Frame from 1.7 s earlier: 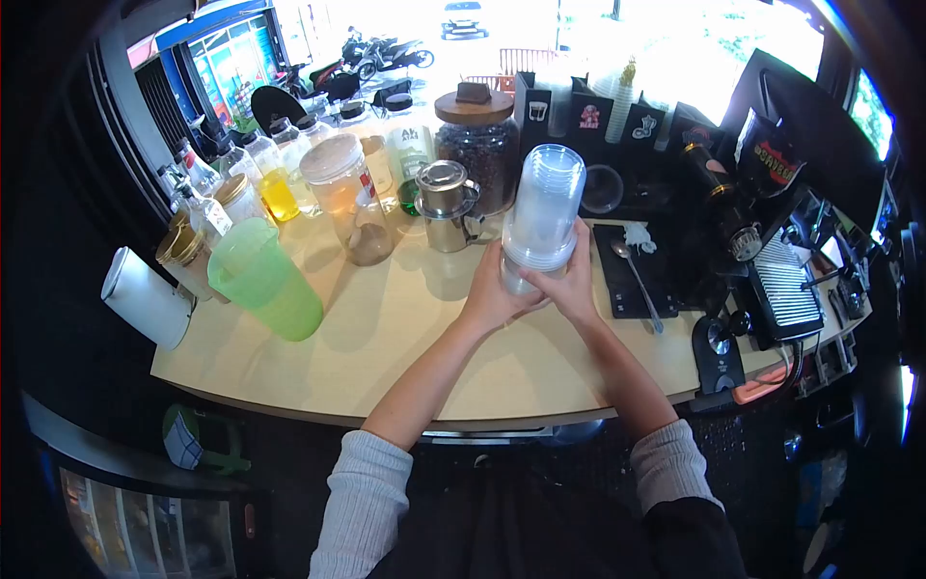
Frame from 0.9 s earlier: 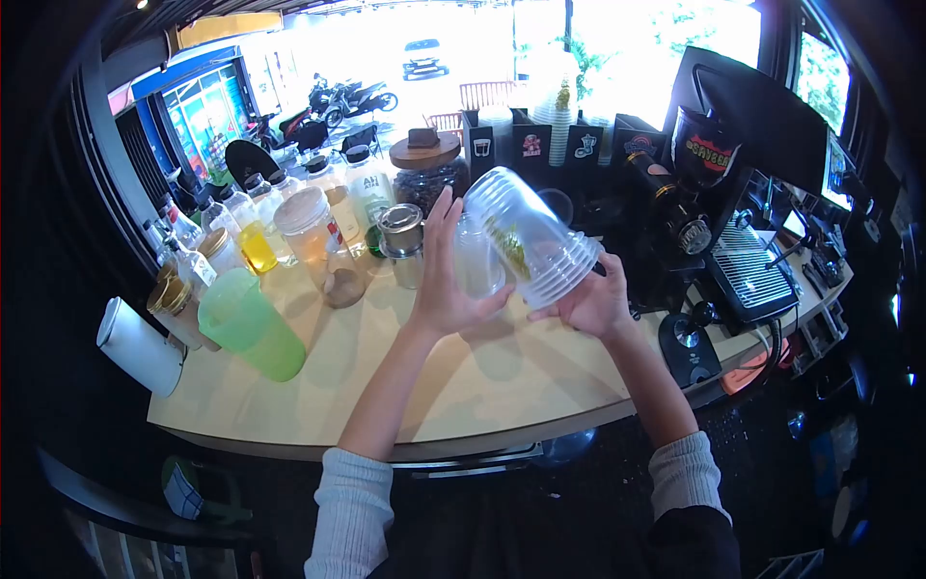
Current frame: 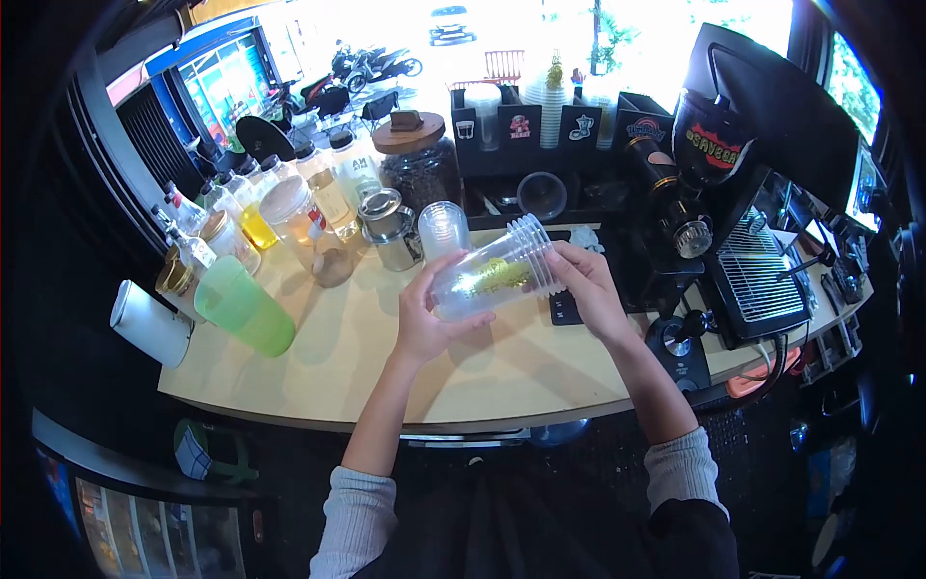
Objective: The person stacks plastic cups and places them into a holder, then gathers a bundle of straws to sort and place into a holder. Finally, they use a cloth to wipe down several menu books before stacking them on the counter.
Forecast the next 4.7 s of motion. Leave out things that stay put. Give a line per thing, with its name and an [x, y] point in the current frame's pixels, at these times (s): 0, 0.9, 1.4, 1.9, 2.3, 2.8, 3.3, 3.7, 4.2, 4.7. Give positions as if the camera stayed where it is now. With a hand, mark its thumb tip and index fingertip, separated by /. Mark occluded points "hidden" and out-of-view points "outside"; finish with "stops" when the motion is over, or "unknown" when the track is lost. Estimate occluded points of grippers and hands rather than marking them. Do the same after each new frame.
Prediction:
stack of clear plastic cups: [496, 271] [496, 279] [491, 276] [490, 274] [490, 275] [494, 274] [498, 272] [502, 272] [504, 272] [528, 236]
right hand: [549, 254]/[526, 256] [548, 257]/[541, 235] [558, 251]/[540, 225] [538, 262]/[526, 233] [536, 269]/[525, 237] [535, 263]/[528, 232] [546, 256]/[536, 220] [552, 254]/[537, 223] [551, 251]/[542, 222] [569, 255]/[581, 215]

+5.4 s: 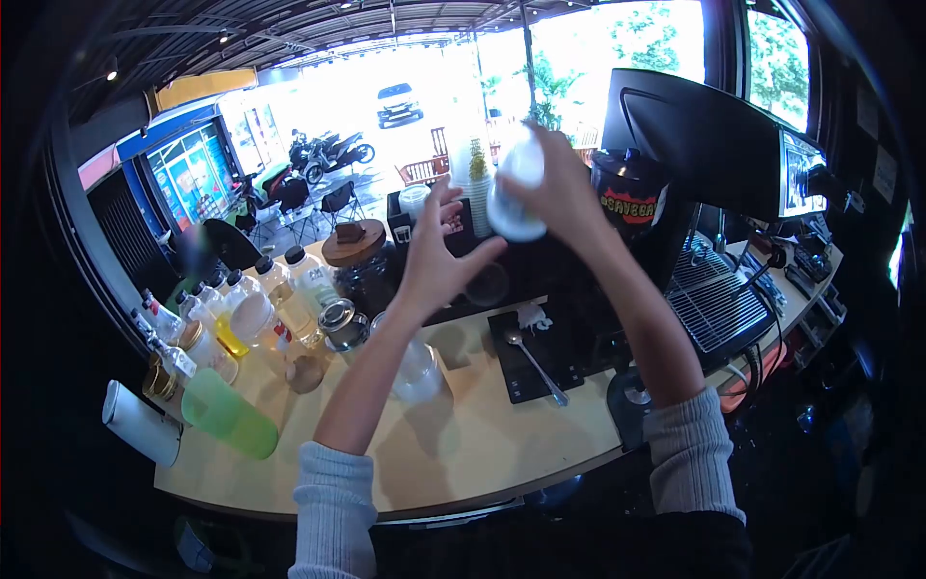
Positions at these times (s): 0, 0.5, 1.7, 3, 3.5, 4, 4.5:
stack of clear plastic cups: [518, 188] [520, 146] [516, 165] stops
stack of clear plastic cups: [409, 362] [409, 362] [409, 362] [404, 348] [408, 331] [412, 316] [465, 347]
stack of clear plastic cups: hidden hidden hidden hidden [402, 392] [385, 377] [385, 377]
left hand: [500, 245]/[448, 178] [460, 231]/[438, 191] [458, 238]/[442, 195] [410, 408]/[367, 363] [428, 413]/[382, 362] [363, 375]/[305, 332] [442, 380]/[423, 321]
right hand: [503, 180]/[530, 123] [501, 124]/[520, 99] [504, 170]/[514, 138] [411, 401]/[411, 345] [406, 388]/[408, 332] [456, 347]/[414, 316] [499, 316]/[461, 349]

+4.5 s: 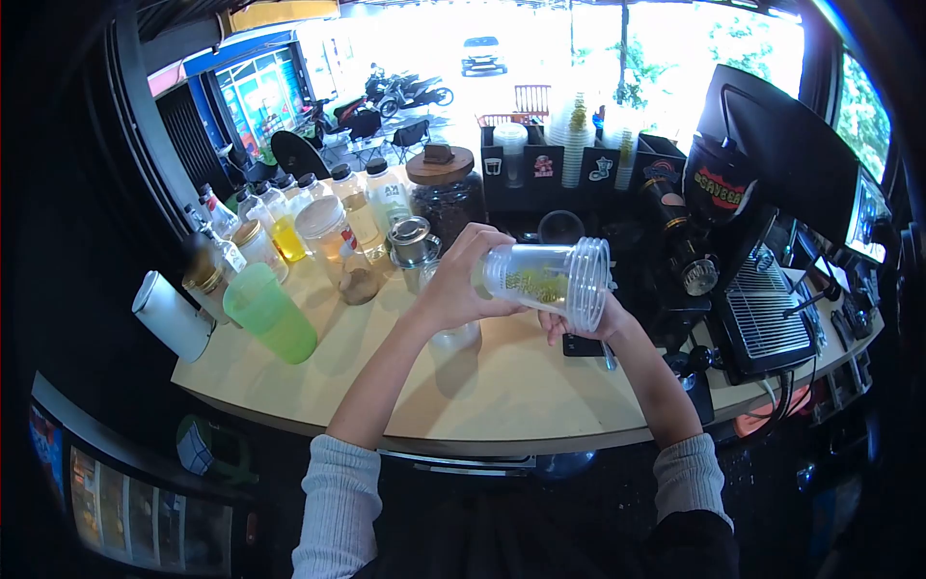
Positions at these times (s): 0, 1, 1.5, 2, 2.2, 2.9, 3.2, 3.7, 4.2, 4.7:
stack of clear plastic cups: [547, 279] [534, 268] [537, 250] [583, 211] [623, 121] [625, 113] [620, 122] stops
stack of clear plastic cups: [453, 318] [453, 318] [453, 318] [453, 318] [453, 318] [453, 318] [453, 318] [453, 318] [453, 318] [457, 285]
left hand: [515, 308]/[512, 244] [525, 302]/[499, 247] [530, 247]/[502, 220] [592, 217]/[554, 148] [581, 161]/[544, 117] [543, 161]/[535, 123] [552, 164]/[541, 125] [541, 160]/[529, 124] [405, 280]/[401, 276] [440, 331]/[424, 300]
right hand: [580, 260]/[536, 284] [589, 253]/[560, 257] [588, 262]/[572, 261] [579, 230]/[589, 155] [611, 123]/[639, 73] [613, 100]/[629, 73] [609, 121]/[624, 92] [609, 109]/[625, 83] [461, 340]/[466, 275] [455, 335]/[460, 288]

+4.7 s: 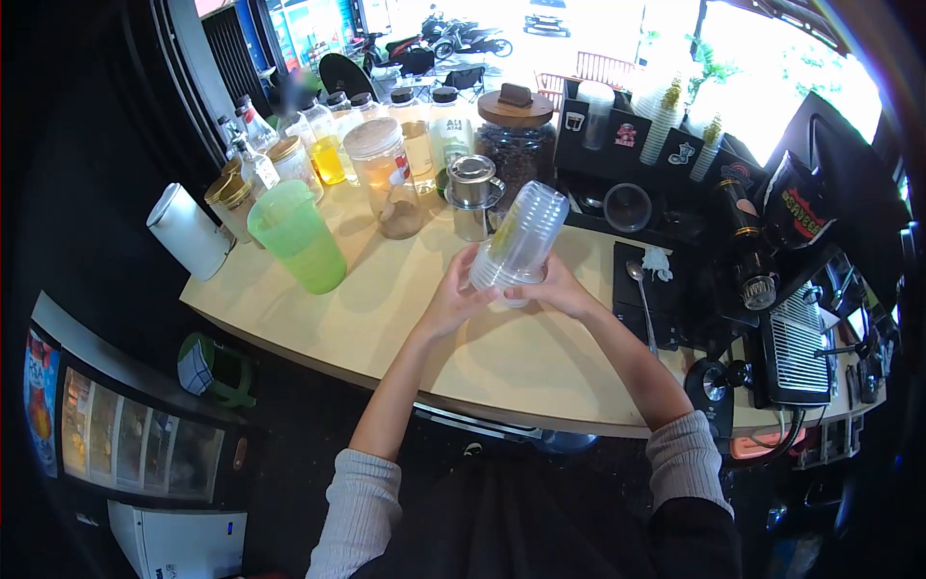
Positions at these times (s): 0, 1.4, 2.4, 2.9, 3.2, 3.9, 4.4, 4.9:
stack of clear plastic cups: [519, 239] [592, 247] [575, 237] [580, 233] [590, 216] [731, 128] [728, 88] [714, 108]
left hand: [495, 285]/[479, 247] [506, 238]/[469, 189] [560, 266]/[535, 203] [575, 264]/[540, 205] [587, 211]/[558, 177] [691, 184]/[662, 88] [644, 130]/[640, 88] [640, 130]/[639, 89]
right hand: [510, 293]/[519, 242] [645, 303]/[570, 275] [637, 244]/[616, 235] [638, 243]/[616, 230] [640, 259]/[627, 245] [716, 129]/[747, 93] [713, 59]/[730, 39] [701, 94]/[708, 79]

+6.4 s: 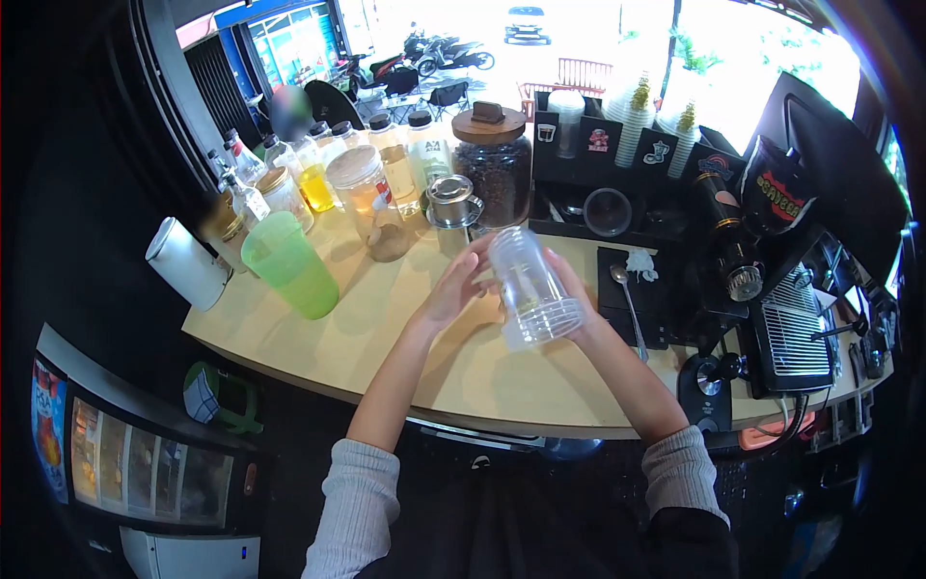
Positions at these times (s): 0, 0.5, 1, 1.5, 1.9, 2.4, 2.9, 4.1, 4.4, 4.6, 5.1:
stack of clear plastic cups: [532, 288] [516, 265] [525, 270] [533, 276] [532, 274] [533, 272] [538, 271] [543, 275] stops
left hand: [477, 254]/[493, 239] [502, 250]/[488, 232] [513, 280]/[496, 246] [509, 274]/[505, 257] [502, 268]/[506, 265] [503, 264]/[516, 277] [519, 282]/[515, 265] [521, 285]/[520, 268] [521, 282]/[521, 269] [520, 281]/[518, 264] [513, 275]/[509, 257]
right hand: [546, 249]/[502, 262] [592, 257]/[574, 262] [583, 270]/[570, 266] [580, 274]/[578, 259] [584, 275]/[585, 253] stops

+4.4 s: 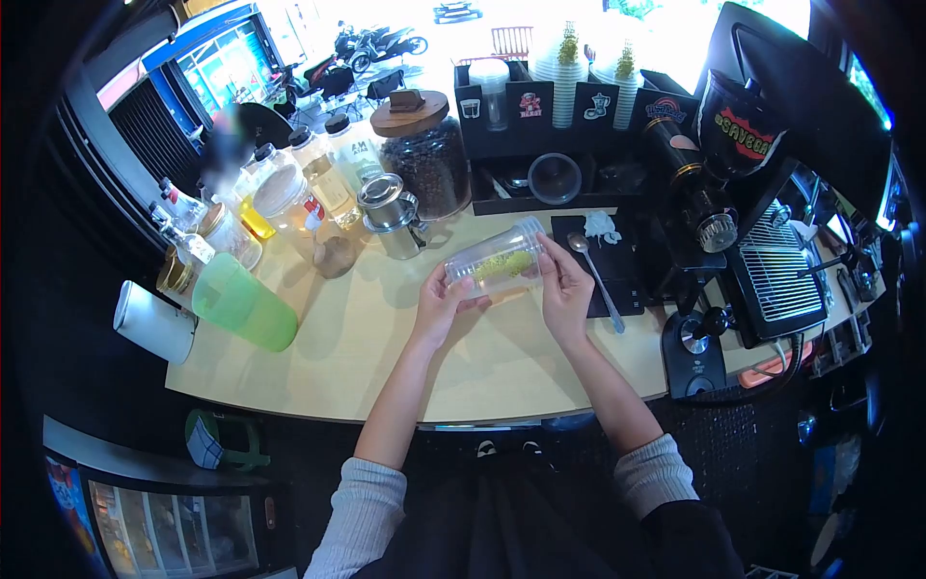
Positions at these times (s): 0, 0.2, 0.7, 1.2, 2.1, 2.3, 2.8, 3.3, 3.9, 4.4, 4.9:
stack of clear plastic cups: [496, 261] [497, 262] [495, 264] [489, 270] [480, 265] [476, 259] [525, 203] outside [625, 27] stops
left hand: [469, 276]/[468, 260] [468, 275]/[464, 255] [458, 271]/[451, 251] [443, 269]/[456, 259] [447, 262]/[449, 258] [459, 258]/[457, 254] [546, 228]/[492, 160] [558, 104]/[529, 56] [551, 114]/[541, 75] [550, 113]/[540, 72] [554, 103]/[534, 64]
right hand: [541, 256]/[540, 235] [541, 255]/[541, 235] [539, 256]/[537, 236] [529, 262]/[529, 239] [517, 271]/[524, 236] [510, 275]/[523, 242] [512, 237]/[546, 154] outside [595, 6]/outside [603, 23]/[624, 3] [587, 46]/[609, 4]

